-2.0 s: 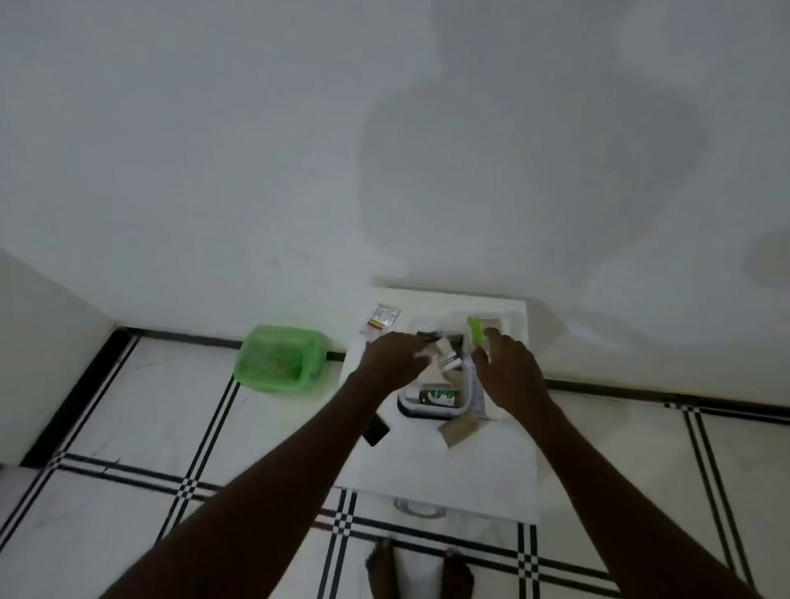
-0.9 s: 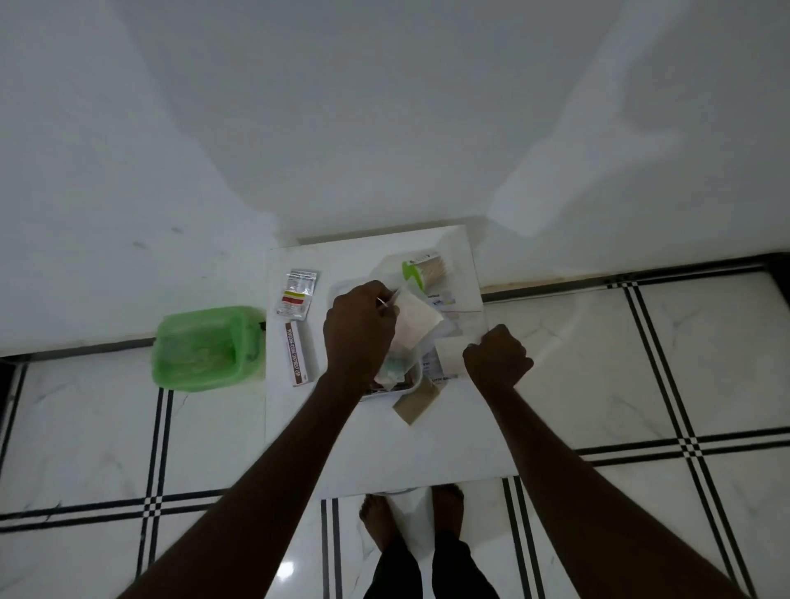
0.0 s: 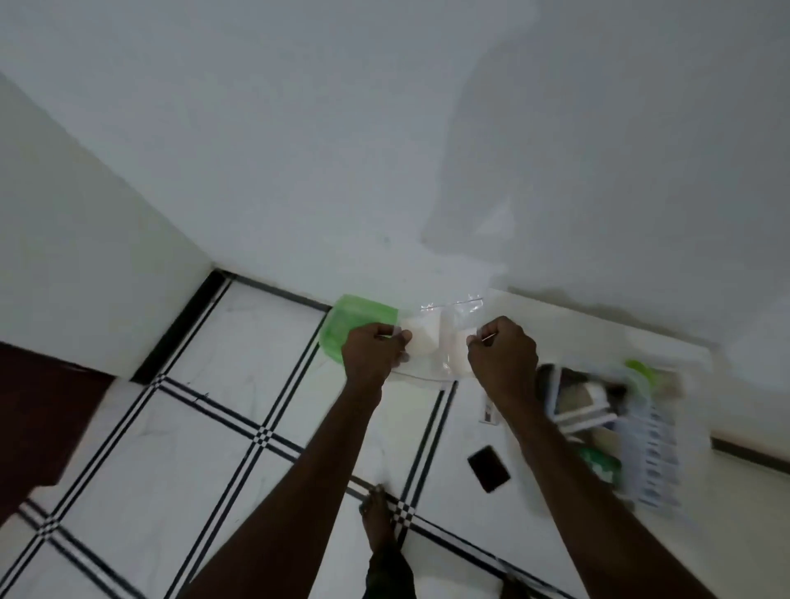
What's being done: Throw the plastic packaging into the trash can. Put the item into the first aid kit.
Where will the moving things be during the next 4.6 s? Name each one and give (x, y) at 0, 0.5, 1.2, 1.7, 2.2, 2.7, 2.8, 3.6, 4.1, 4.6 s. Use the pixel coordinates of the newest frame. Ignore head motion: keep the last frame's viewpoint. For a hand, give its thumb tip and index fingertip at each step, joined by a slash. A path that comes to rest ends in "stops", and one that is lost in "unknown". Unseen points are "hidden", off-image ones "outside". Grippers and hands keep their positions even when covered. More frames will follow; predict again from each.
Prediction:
clear plastic packaging: (421, 336) (358, 337) (367, 338) stops
clear plastic packaging: (465, 340) (363, 327) hidden hidden hidden hidden hidden hidden hidden hidden
tan bandage roll: (604, 509) (604, 509) (604, 509) (604, 509) (604, 509) (600, 505) (598, 507) (579, 435) (572, 427) (576, 428)
small black packet: (489, 468) (489, 468) (489, 468) (489, 468) (489, 468) (492, 470) (492, 470) (497, 473) (569, 387) (605, 383)
left hand: (408, 334)/(400, 339) (337, 331)/(333, 332) (338, 332)/(337, 329) (387, 278)/(401, 279) (577, 367)/(592, 375) (579, 423)/(589, 425) (566, 426)/(579, 429) (497, 490)/(495, 473) (559, 383)/(557, 378) (574, 401)/(579, 400)
right hand: (474, 338)/(478, 337) (366, 334)/(368, 335) (367, 332)/(370, 337) (425, 275)/(421, 275) (652, 385)/(639, 381) (568, 523)/(629, 496) (570, 523)/(626, 500) (564, 431)/(601, 428) (584, 449)/(596, 429) (581, 454)/(598, 432)

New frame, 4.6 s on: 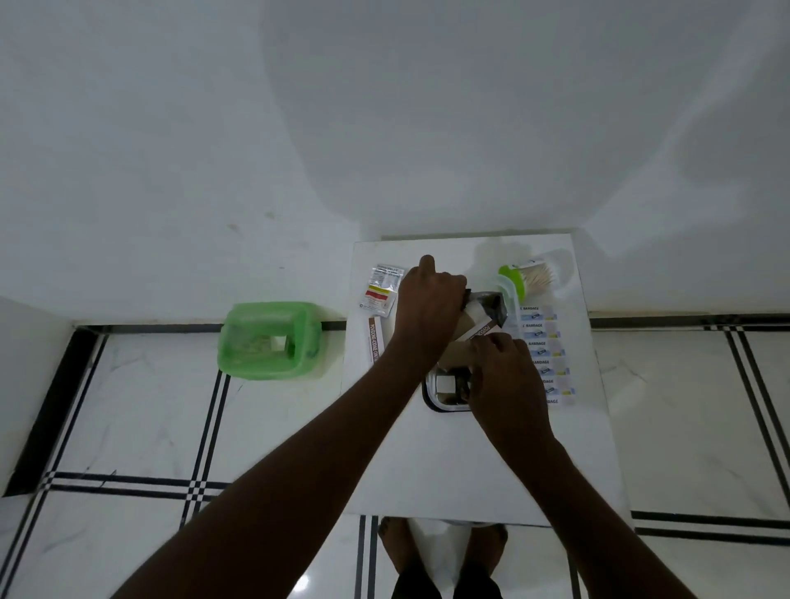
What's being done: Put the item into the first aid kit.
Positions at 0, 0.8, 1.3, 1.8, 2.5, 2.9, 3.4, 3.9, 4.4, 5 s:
cotton swab jar with green lid: (526, 279) (526, 279) (521, 278) (489, 263) (459, 315) (456, 305) stops
long white and red ointment box: (375, 338) (375, 338) (375, 338) (384, 333) (395, 301) (507, 301) (501, 291) (473, 280) stops
left hand: (446, 327)/(445, 324) (438, 294)/(434, 293) (478, 300)/(481, 289) (399, 332)/(384, 313) (411, 322)/(385, 294) (478, 335)/(473, 305) (458, 351)/(452, 306) (469, 357)/(452, 302) (445, 330)/(437, 293) (386, 301)/(362, 279)
right hand: (469, 378)/(479, 349) (496, 340)/(495, 320) (529, 294)/(516, 260) (487, 295)/(493, 242) (469, 305)/(464, 275) (512, 287)/(522, 274) (495, 307)/(513, 273) (488, 351)/(506, 292) (514, 338)/(518, 313) (422, 293)/(433, 275)

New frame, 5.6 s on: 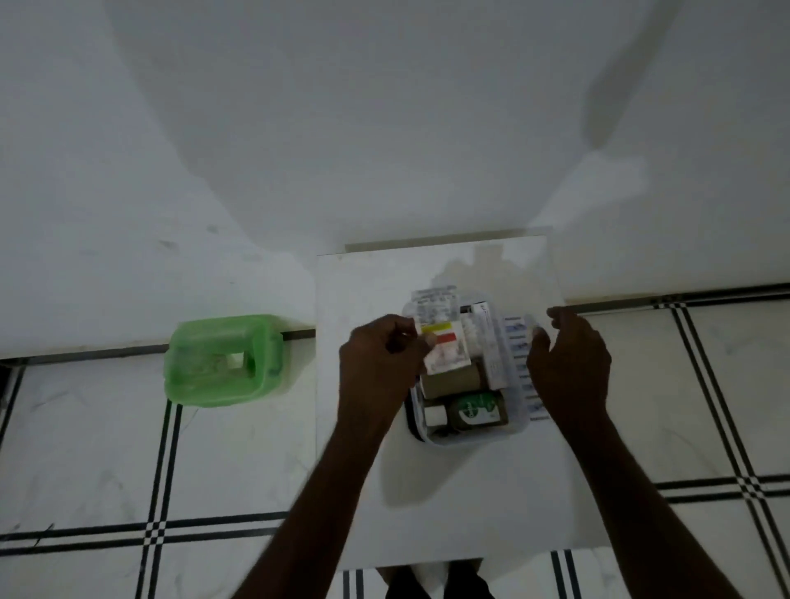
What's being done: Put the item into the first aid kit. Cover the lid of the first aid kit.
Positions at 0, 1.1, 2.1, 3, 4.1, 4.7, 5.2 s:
silver pill strip with red and yellow stripes: (441, 330) (472, 420) (472, 420) hidden hidden hidden hidden
strip of antiseptic bandages: (525, 367) (475, 341) (451, 359) (411, 362) (403, 363) hidden hidden
clear plastic first aid box: (464, 369) (464, 369) (464, 369) (421, 356) (412, 362) (441, 357) (443, 353)
black lid with first aid label: (412, 414) hidden hidden (457, 415) (452, 361) (439, 353) (443, 350)
left hand: (429, 337)/(420, 334) (410, 330)/(398, 317) (431, 359)/(404, 307) (368, 358)/(372, 352) (393, 352)/(384, 335) (396, 350)/(390, 335) (398, 357)/(389, 355)
right hand: (536, 331)/(555, 313) (486, 340)/(498, 325) (473, 371)/(487, 336) (480, 374)/(483, 374) (482, 334)/(492, 313) (487, 339)/(494, 337) (485, 350)/(493, 359)

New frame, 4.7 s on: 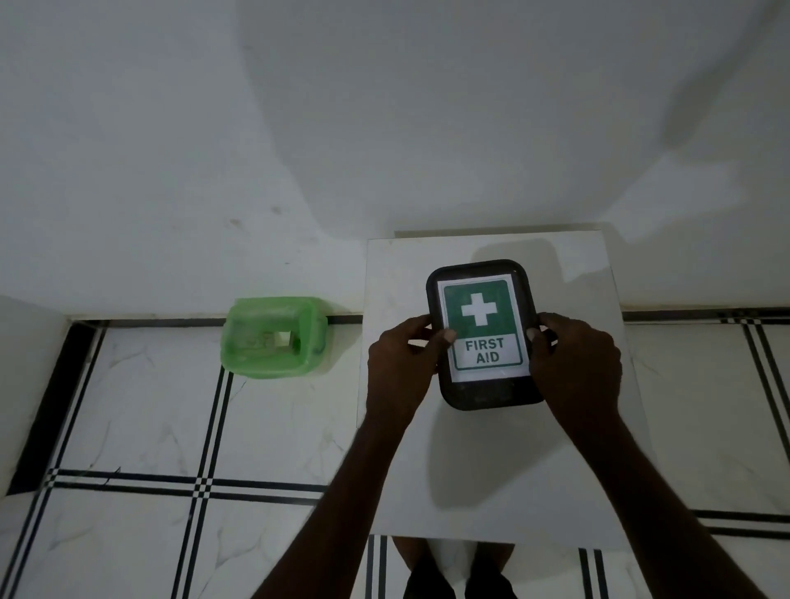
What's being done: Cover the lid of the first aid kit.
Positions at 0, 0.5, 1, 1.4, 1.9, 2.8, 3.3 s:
left hand: (442, 330)/(436, 317) (442, 338)/(434, 337) (453, 383)/(442, 378) (448, 311)/(435, 318) (450, 265)/(439, 279) (446, 332)/(438, 332) (438, 372)/(440, 373)
right hand: (533, 327)/(541, 327) (531, 338)/(537, 349) (527, 374)/(528, 380) (527, 302)/(530, 319) (513, 253)/(523, 274) (528, 330)/(531, 340) (534, 374)/(543, 376)

